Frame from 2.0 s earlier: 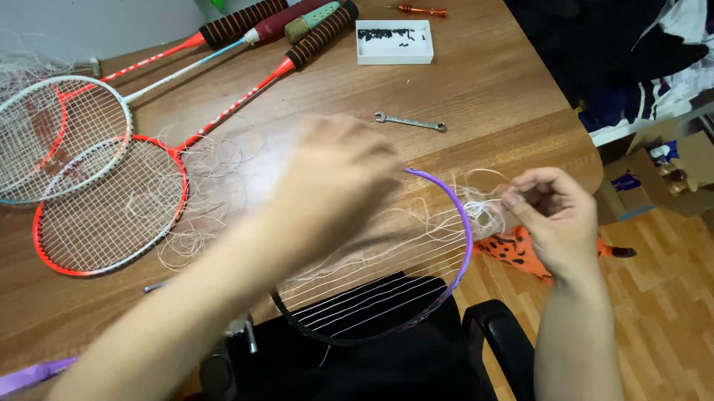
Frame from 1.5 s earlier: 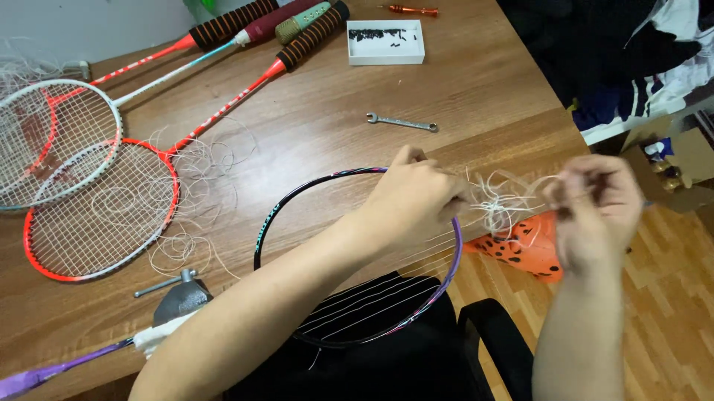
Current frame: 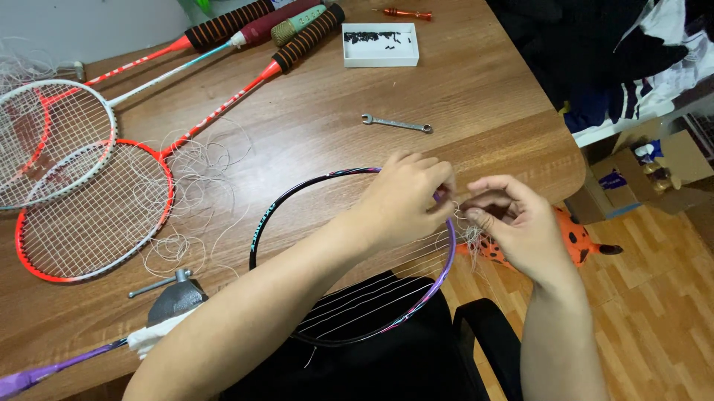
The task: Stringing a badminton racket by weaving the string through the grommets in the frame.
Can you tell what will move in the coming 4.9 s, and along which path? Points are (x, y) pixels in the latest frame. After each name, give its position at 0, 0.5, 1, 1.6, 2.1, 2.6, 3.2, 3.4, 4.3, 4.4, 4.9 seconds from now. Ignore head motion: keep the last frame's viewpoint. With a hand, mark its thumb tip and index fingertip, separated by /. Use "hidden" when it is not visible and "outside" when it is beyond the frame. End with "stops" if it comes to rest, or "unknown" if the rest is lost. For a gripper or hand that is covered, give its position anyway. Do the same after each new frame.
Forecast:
white badminton string: (469, 226) (466, 218) (459, 215) (459, 219) (461, 220) (465, 217) (469, 224) (479, 233) (487, 224) (491, 222) (469, 221)
left hand: (456, 205)/(445, 196) (456, 212)/(450, 210) (449, 201)/(454, 193) (453, 210)/(457, 192) (450, 205)/(454, 194) (456, 204)/(449, 201) (447, 204)/(453, 194) (446, 199)/(453, 196) (446, 200)/(451, 196) (439, 199)/(441, 187) (269, 287)/(267, 216)
right hand: (465, 215)/(470, 186) (470, 207)/(476, 181) (469, 207)/(474, 183) (469, 211)/(475, 184) (474, 211)/(466, 201) (471, 219)/(457, 205) (461, 235)/(456, 238) (478, 230)/(482, 241) (498, 228)/(486, 225) (501, 215)/(486, 217) (496, 223)/(483, 210)

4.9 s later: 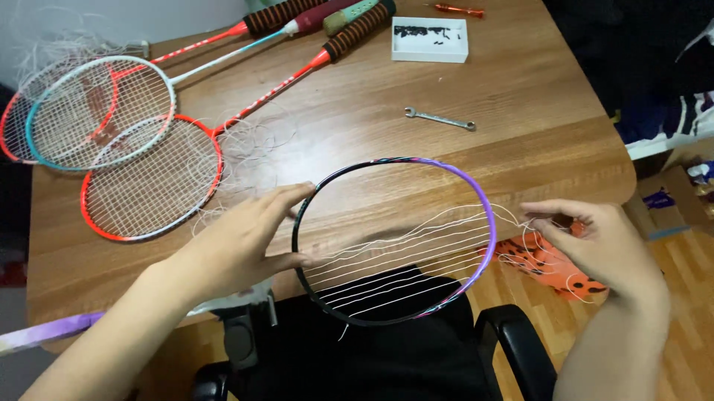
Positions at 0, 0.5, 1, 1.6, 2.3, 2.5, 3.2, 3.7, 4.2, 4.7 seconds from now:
white badminton string: (508, 221) (518, 220) (518, 228) (508, 215) (471, 223) (477, 222) (479, 220) (482, 223) (475, 228) (471, 231)
left hand: (309, 263)/(313, 195) (205, 258)/(174, 241) (184, 155)/(156, 158) (177, 148)/(149, 151) (213, 130)/(192, 129) (219, 128)/(195, 128) (218, 134)/(202, 134) (224, 140)/(201, 138) stops
right hand: (536, 224)/(524, 211) (545, 218)/(532, 210) (538, 220)/(528, 214) (592, 207)/(589, 207) (508, 214)/(514, 175) (492, 213)/(488, 187) (494, 219)/(490, 204) (497, 220)/(489, 213) (495, 210)/(491, 216) (491, 214)/(489, 221)

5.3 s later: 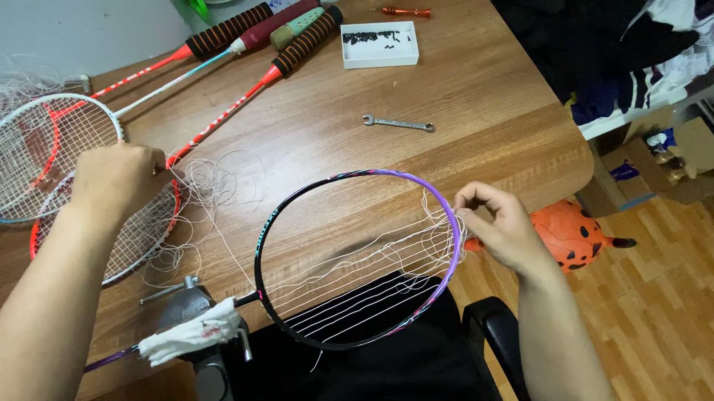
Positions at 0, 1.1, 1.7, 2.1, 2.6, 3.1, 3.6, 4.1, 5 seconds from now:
white badminton string: (442, 234) (437, 237) (448, 236) (479, 227) (483, 224) (484, 223) (485, 217) (479, 221) (481, 224)
left hand: (182, 173)/(155, 176) (180, 167)/(167, 157) (397, 155)/(401, 145) (483, 210)/(470, 200) (478, 211)/(477, 204) (483, 210)/(470, 203) (474, 206)/(469, 196) (475, 208)/(468, 200) (477, 209)/(470, 203)
right hand: (457, 211)/(455, 215) (448, 216)/(448, 217) (460, 218)/(458, 217) (483, 215)/(483, 207) (495, 208)/(490, 204) (494, 205)/(490, 204) (493, 204)/(493, 198) (489, 206)/(491, 202) (498, 216)/(499, 210)

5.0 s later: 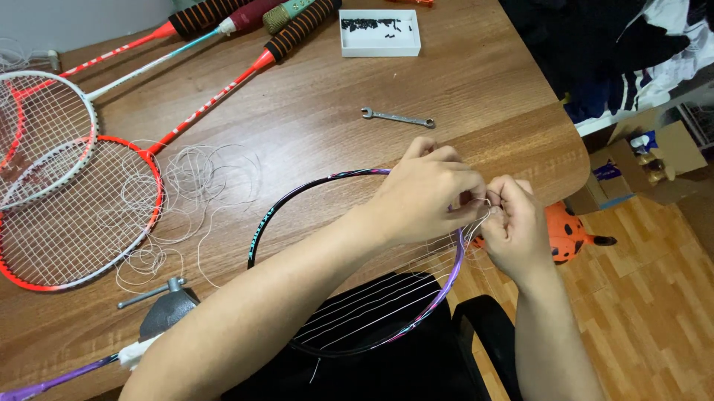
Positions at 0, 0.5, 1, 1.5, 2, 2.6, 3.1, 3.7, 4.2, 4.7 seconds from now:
left hand: (477, 211)/(469, 205) (487, 213)/(472, 203) (483, 209)/(473, 198) (484, 211)/(474, 206) (484, 208)/(472, 203) (485, 207)/(475, 206) (477, 205)/(479, 203) (487, 207)/(479, 193) (484, 202)/(475, 196) (480, 202)/(475, 199)
right hand: (492, 216)/(494, 210) (495, 211)/(494, 208) (500, 212)/(501, 209) (500, 215)/(501, 211) (512, 211)/(510, 209) (500, 206)/(500, 204) (505, 198)/(507, 199) (502, 200)/(498, 196) (498, 201)/(497, 199) (497, 201)/(492, 201)

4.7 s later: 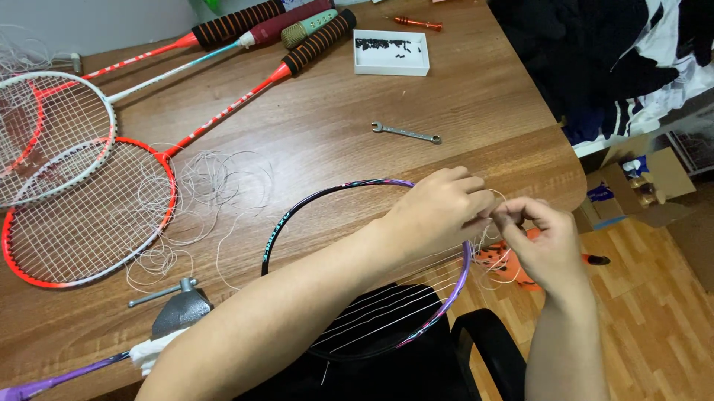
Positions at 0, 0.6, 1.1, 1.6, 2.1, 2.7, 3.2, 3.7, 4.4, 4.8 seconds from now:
right hand: (499, 217)/(495, 217) (500, 214)/(493, 226) (489, 222)/(489, 218) (503, 211)/(492, 209) (498, 214)/(485, 209) (503, 208)/(495, 202) (493, 215)/(499, 210) (497, 208)/(502, 210) (492, 210)/(477, 211) (489, 226)/(489, 216)

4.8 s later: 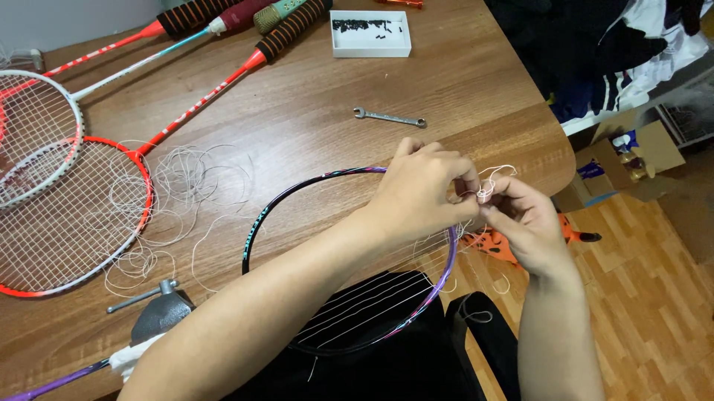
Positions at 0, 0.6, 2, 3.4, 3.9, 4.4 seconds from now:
white badminton string: (480, 206) (481, 212) (486, 210) (493, 197) (522, 202) (509, 186)
left hand: (477, 202)/(464, 198) (477, 208)/(465, 204) (484, 211)/(479, 193) (484, 222)/(456, 227) (479, 213)/(446, 222) (483, 236)/(487, 204)
right hand: (477, 209)/(477, 199) (482, 196)/(474, 196) (488, 195)/(486, 196) (514, 181)/(511, 175) (604, 158)/(592, 154) (572, 188)/(589, 159)

